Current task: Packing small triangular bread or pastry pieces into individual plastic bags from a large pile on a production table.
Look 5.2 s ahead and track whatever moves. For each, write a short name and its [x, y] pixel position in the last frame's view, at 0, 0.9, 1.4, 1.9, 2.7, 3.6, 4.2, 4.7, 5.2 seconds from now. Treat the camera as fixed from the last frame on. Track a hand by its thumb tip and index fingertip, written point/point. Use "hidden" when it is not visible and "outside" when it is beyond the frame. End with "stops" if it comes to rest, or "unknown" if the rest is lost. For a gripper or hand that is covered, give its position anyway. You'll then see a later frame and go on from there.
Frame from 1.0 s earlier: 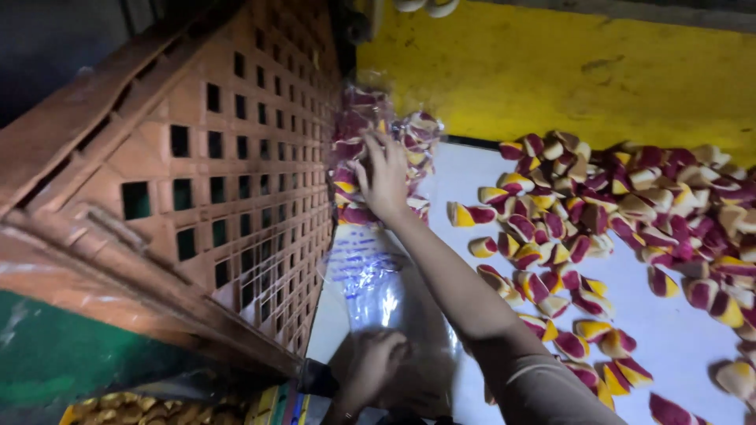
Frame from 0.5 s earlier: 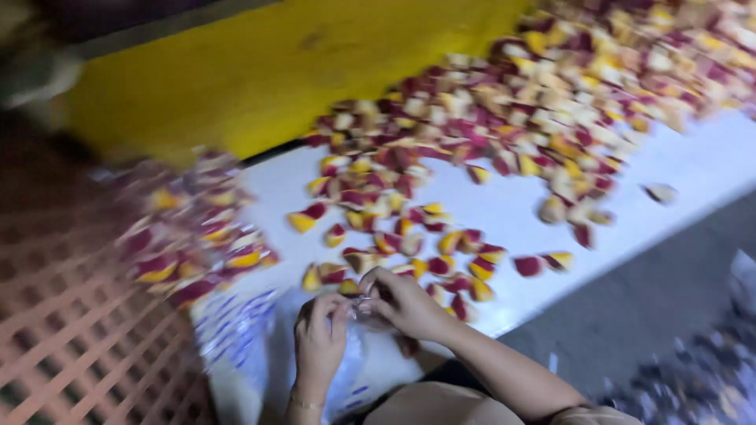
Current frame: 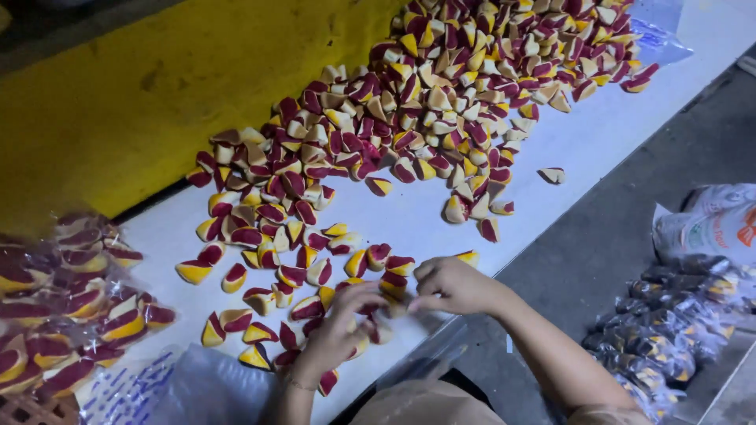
clear plastic bag: [396, 316] [368, 325] [352, 325] [331, 340] [381, 339] [367, 321] [351, 326] [330, 326] [350, 345]
handful of red and yellow pastries: hidden [472, 191] [429, 203] [415, 248] [384, 347] [374, 342] [348, 346] [322, 346] [360, 360]
handful of red and yellow pastries: hidden hidden hidden [481, 218] [481, 218] [495, 198] [472, 207] [413, 267] [336, 327]
left hand: [378, 328]/[383, 310] [351, 320]/[364, 305] [321, 319]/[337, 298] [333, 304]/[352, 288] [385, 319]/[383, 315] [358, 310]/[356, 293] [331, 315]/[332, 297] [311, 303]/[313, 301] [379, 339]/[364, 303]
right hand: [408, 310]/[433, 305] [437, 217]/[437, 212] [422, 215]/[425, 184] [352, 327]/[343, 326] [399, 357]/[392, 332] [487, 205]/[494, 196] [451, 211]/[456, 196] [407, 279]/[415, 259] [353, 331]/[345, 321]

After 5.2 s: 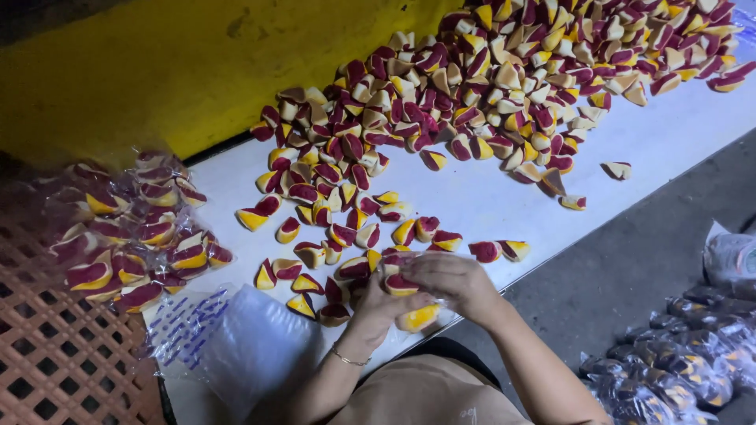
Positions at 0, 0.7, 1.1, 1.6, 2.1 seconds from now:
clear plastic bag: [408, 301] [387, 286] [381, 287] [381, 271] [346, 279]
handful of red and yellow pastries: [417, 316] [382, 305] [385, 312] [384, 293] hidden
handful of red and yellow pastries: [399, 281] [361, 273] [358, 283] [357, 269] hidden
handful of red and yellow pastries: [432, 159] [427, 165] [464, 140] [445, 162] [329, 270]
left hand: [437, 299]/[421, 266] [374, 277]/[371, 259] [376, 287]/[358, 269] [380, 262]/[367, 256] [353, 250]/[347, 250]
right hand: [414, 288]/[406, 279] [431, 171]/[439, 166] [456, 131]/[464, 140] [443, 161]/[454, 158] [360, 281]/[349, 257]

